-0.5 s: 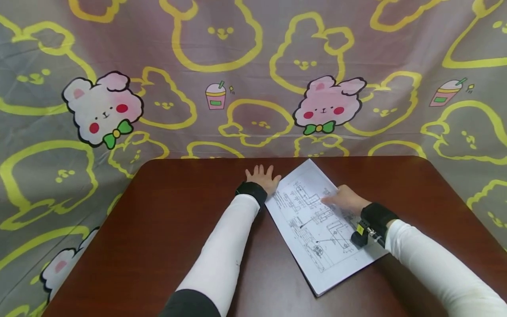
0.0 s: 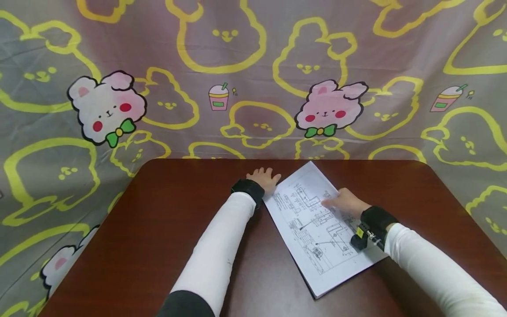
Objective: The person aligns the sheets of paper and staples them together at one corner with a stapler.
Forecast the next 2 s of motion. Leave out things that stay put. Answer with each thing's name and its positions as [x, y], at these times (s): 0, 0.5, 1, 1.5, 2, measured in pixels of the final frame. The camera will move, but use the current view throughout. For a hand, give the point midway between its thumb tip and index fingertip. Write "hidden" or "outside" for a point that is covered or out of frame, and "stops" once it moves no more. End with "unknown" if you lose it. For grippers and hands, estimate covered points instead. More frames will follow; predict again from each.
small pink and white stapler: hidden [263, 188] [256, 190] [247, 189] hidden
left hand: [264, 172] [258, 190] [248, 190] [239, 187] unknown

